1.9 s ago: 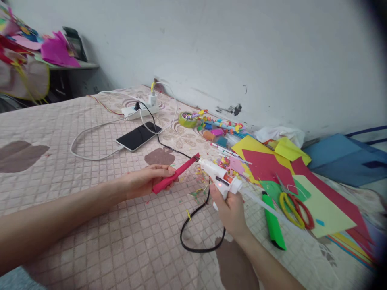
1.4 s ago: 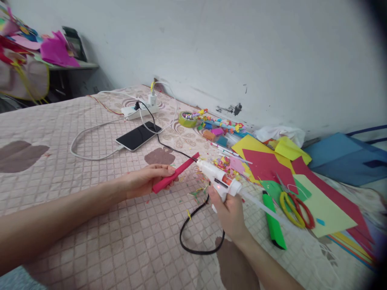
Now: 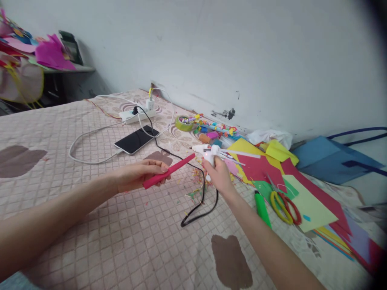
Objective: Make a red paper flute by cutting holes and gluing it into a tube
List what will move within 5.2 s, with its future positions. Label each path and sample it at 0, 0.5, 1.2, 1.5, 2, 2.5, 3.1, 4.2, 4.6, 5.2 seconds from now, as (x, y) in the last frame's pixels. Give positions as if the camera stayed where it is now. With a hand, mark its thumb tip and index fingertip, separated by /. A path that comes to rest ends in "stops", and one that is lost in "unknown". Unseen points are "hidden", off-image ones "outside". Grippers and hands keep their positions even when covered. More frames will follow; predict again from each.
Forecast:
red paper tube: (170, 171) (170, 199) (170, 203) (170, 203) (171, 201) (177, 212) (178, 213) (184, 211) (183, 215) (182, 214)
white hot glue gun: (209, 154) (199, 149) (196, 137) (192, 139) stops
left hand: (170, 172)/(168, 175) (167, 208)/(166, 205) (165, 213)/(165, 212) (165, 213)/(165, 211) (167, 208)/(166, 207) (177, 214)/(174, 216) (181, 214)/(179, 217) (200, 205)/(198, 205) (201, 210)/(195, 211) (198, 206)/(197, 206)
right hand: (203, 159)/(205, 164) (196, 162)/(196, 162) (194, 154)/(196, 147) (191, 152)/(193, 150) (206, 160)/(205, 155) (198, 223)/(192, 219) (196, 214)/(193, 213) (203, 217)/(197, 216) (204, 216)/(197, 217) (204, 214)/(197, 215)

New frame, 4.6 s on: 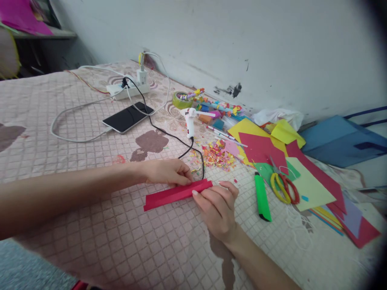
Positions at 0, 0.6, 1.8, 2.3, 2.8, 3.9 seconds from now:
left hand: (197, 190)/(190, 191) (193, 186)/(193, 186) (189, 182)/(195, 185) (191, 187)/(196, 188) (191, 190)/(197, 191) (189, 195)/(196, 193)

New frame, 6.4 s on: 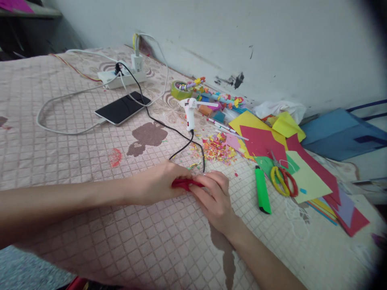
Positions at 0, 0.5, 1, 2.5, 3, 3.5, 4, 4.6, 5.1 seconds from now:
left hand: (182, 188)/(181, 193) (182, 188)/(182, 192) (186, 186)/(192, 189) (183, 188)/(185, 195) (184, 190)/(189, 193) (188, 188)/(189, 190) (181, 187)/(185, 184) (181, 185)/(184, 182) (185, 183)/(189, 182)
right hand: (196, 189)/(189, 188) (196, 189)/(190, 189) (201, 186)/(201, 183) (197, 190)/(192, 190) (197, 188)/(194, 185) (197, 188)/(194, 187) (207, 189)/(210, 183) (206, 186)/(204, 190) (208, 189)/(205, 186)

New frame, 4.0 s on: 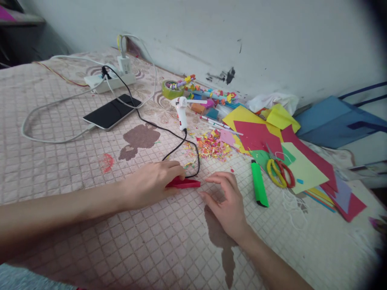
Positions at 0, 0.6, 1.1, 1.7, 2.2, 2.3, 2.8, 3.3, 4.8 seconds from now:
left hand: (176, 187)/(181, 184) (177, 186)/(179, 182) (180, 183)/(184, 181) (185, 183)/(186, 181) (175, 192)/(180, 191) (174, 193)/(181, 192) (173, 190)/(180, 193) (175, 191)/(178, 192) (174, 191)/(181, 188)
right hand: (203, 187)/(205, 181) (202, 184)/(201, 188) (203, 187)/(200, 184) (198, 189)/(190, 186) (198, 189)/(191, 185) (198, 190)/(190, 185) (197, 190)/(191, 188) (197, 190)/(191, 189) (194, 192)/(185, 191)

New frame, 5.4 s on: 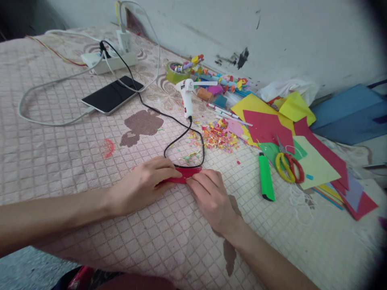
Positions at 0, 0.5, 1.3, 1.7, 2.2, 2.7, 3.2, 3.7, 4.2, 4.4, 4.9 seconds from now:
left hand: (176, 180)/(183, 180) (172, 183)/(182, 183) (174, 183)/(180, 186) (176, 182)/(179, 184) (175, 180)/(181, 182) (175, 178)/(182, 181) (178, 178)/(185, 172) (181, 174)/(177, 177) (178, 169)/(181, 173) (179, 169)/(188, 171) (181, 171)/(187, 175)
right hand: (191, 184)/(185, 186) (193, 185)/(184, 185) (197, 178)/(195, 170) (197, 177)/(196, 175) (199, 177)/(195, 175) (200, 176)/(197, 176) (200, 176)/(194, 177) (200, 176)/(195, 178) (200, 176)/(196, 181) (201, 176)/(196, 180) (198, 176)/(193, 178)

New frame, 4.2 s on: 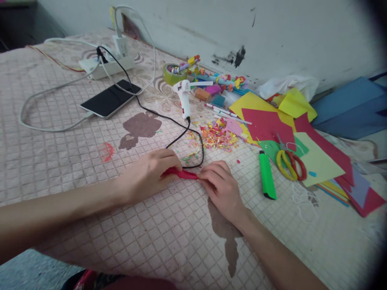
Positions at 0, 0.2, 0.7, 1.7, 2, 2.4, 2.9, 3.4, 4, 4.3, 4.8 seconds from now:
red paper tube: (175, 172) (175, 172) (181, 174) (186, 176) (188, 175) (188, 176) (189, 176) (194, 172) (224, 168) (225, 169) (220, 165)
left hand: (177, 170)/(180, 174) (179, 170)/(187, 172) (180, 172)/(187, 176) (185, 177)/(187, 181) (185, 179)/(187, 182) (184, 179)/(186, 183) (182, 179)/(186, 183) (185, 175)/(194, 176) (207, 168)/(226, 168) (208, 170)/(228, 171) (201, 169)/(221, 170)
right hand: (200, 177)/(196, 181) (200, 177)/(196, 181) (198, 176)/(192, 178) (196, 177)/(191, 180) (200, 177)/(196, 180) (201, 178)/(196, 178) (200, 178)/(195, 177) (212, 174)/(209, 171) (244, 177)/(246, 169) (238, 182)/(245, 176) (233, 181)/(232, 174)

